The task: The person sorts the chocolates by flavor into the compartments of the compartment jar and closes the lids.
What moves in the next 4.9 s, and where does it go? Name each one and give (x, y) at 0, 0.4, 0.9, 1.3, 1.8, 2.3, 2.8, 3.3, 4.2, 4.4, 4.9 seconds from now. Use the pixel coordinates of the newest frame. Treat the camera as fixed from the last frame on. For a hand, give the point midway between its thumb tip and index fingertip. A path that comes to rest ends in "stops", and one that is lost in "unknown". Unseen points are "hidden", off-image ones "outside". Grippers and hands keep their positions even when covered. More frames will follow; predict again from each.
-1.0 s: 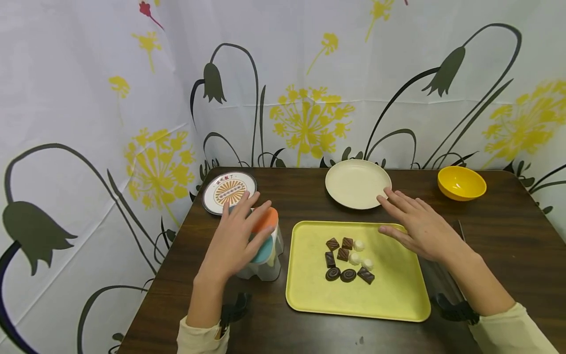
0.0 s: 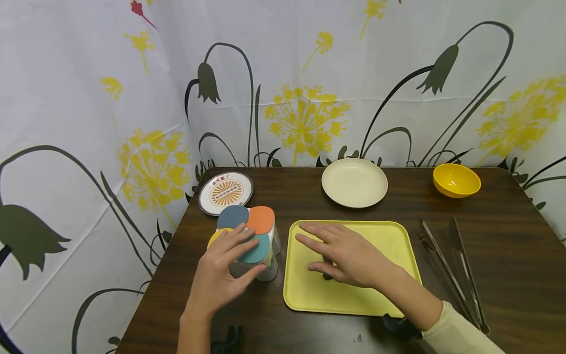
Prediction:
teal flip lid of the compartment jar: (255, 249) (255, 249) (255, 249) (255, 249) (255, 247) (255, 248) (256, 248) (254, 247) (250, 236) (249, 233) (251, 229)
left hand: (251, 254) (251, 251) (248, 250) (245, 248) (245, 249) (246, 250) (245, 249) (246, 245) (242, 235) (241, 231) (242, 228)
right hand: (292, 251) (264, 262) (252, 259) (251, 254) (249, 249) (251, 248) (251, 247) (252, 246) (256, 231) (257, 228) (260, 227)

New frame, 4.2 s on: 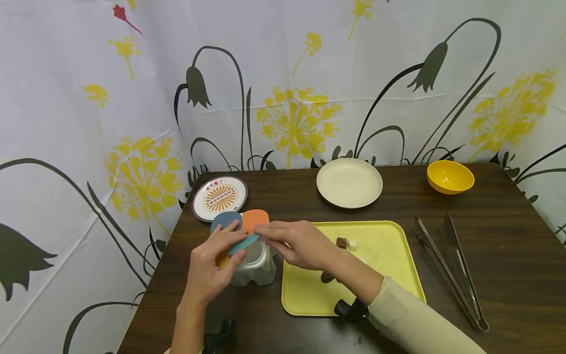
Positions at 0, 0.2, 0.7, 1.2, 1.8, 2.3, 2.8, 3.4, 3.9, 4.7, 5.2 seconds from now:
metal tongs: (451, 265) (451, 265) (451, 265) (451, 265) (451, 265) (451, 265) (452, 262) (453, 262) (455, 251) (409, 266) (407, 269)
right hand: (250, 237) (252, 234) (255, 233) (267, 240) (377, 227) (435, 243) (438, 252) (441, 251) (439, 246) (396, 266) (391, 270)

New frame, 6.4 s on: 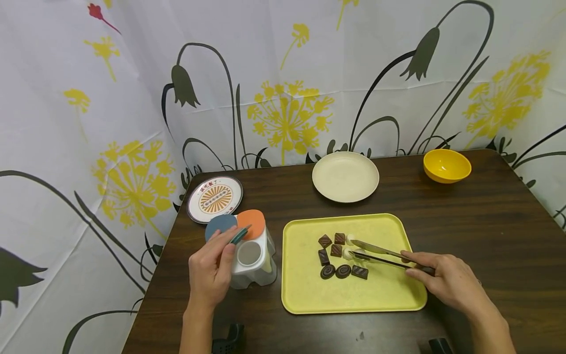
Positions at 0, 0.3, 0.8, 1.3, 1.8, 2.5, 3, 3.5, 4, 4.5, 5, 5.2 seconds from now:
metal tongs: (402, 262) (402, 265) (402, 264) (400, 261) (391, 256) (337, 248) (297, 253) (291, 251) (291, 251) (303, 248) (366, 225) (380, 228)
round white chocolate: (360, 252) (360, 255) (360, 255) (357, 253) (344, 248) (292, 250) (248, 259) (244, 259) hidden hidden hidden hidden
right hand: (389, 261) (389, 266) (390, 263) (390, 261) (380, 257) (329, 249) (295, 252) (288, 250) (288, 249) (300, 246) (354, 225) (370, 229)

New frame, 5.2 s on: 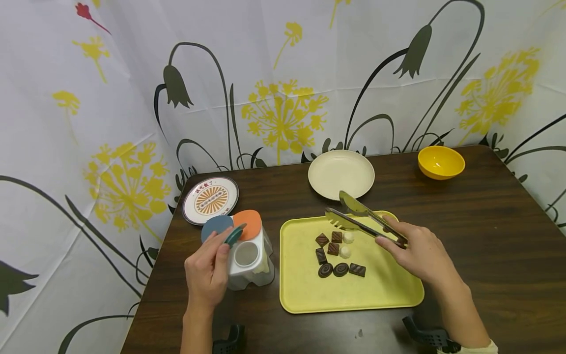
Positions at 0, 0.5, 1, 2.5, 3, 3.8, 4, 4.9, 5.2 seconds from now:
metal tongs: (376, 226) (382, 241) (383, 244) (356, 239) (313, 247) (286, 252) (286, 252) (344, 235) (376, 242)
round white chocolate: (348, 237) (348, 237) (348, 237) (313, 232) (269, 246) (246, 253) (246, 253) hidden hidden
right hand: (366, 227) (368, 241) (371, 242) (351, 241) (308, 249) (283, 253) (284, 253) (335, 234) (365, 242)

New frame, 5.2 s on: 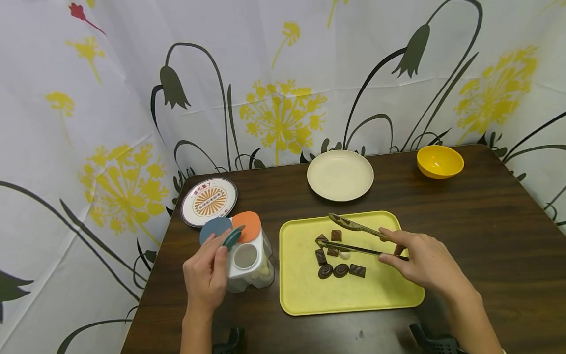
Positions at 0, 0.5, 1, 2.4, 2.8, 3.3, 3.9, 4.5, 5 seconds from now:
metal tongs: (376, 243) (384, 253) (385, 256) (386, 255) (385, 255) (385, 249) (362, 245) (307, 252) (290, 255)
round white chocolate: (344, 254) (344, 254) (344, 254) (345, 251) (345, 251) (341, 242) (316, 240) (262, 253) (246, 257)
right hand: (365, 243) (370, 252) (372, 255) (372, 254) (372, 254) (374, 249) (356, 247) (304, 252) (287, 257)

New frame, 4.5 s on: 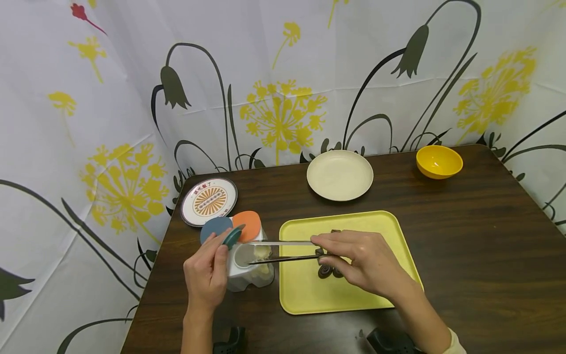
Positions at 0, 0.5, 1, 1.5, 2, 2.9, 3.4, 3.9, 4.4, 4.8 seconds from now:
metal tongs: (307, 251) (290, 254) (289, 254) (292, 253) (320, 245) (445, 234) (452, 243) stops
round white chocolate: (262, 252) (246, 256) (246, 256) hidden hidden hidden hidden hidden hidden hidden
right hand: (304, 251) (287, 256) (285, 255) (288, 254) (314, 246) (432, 232) (442, 241) stops

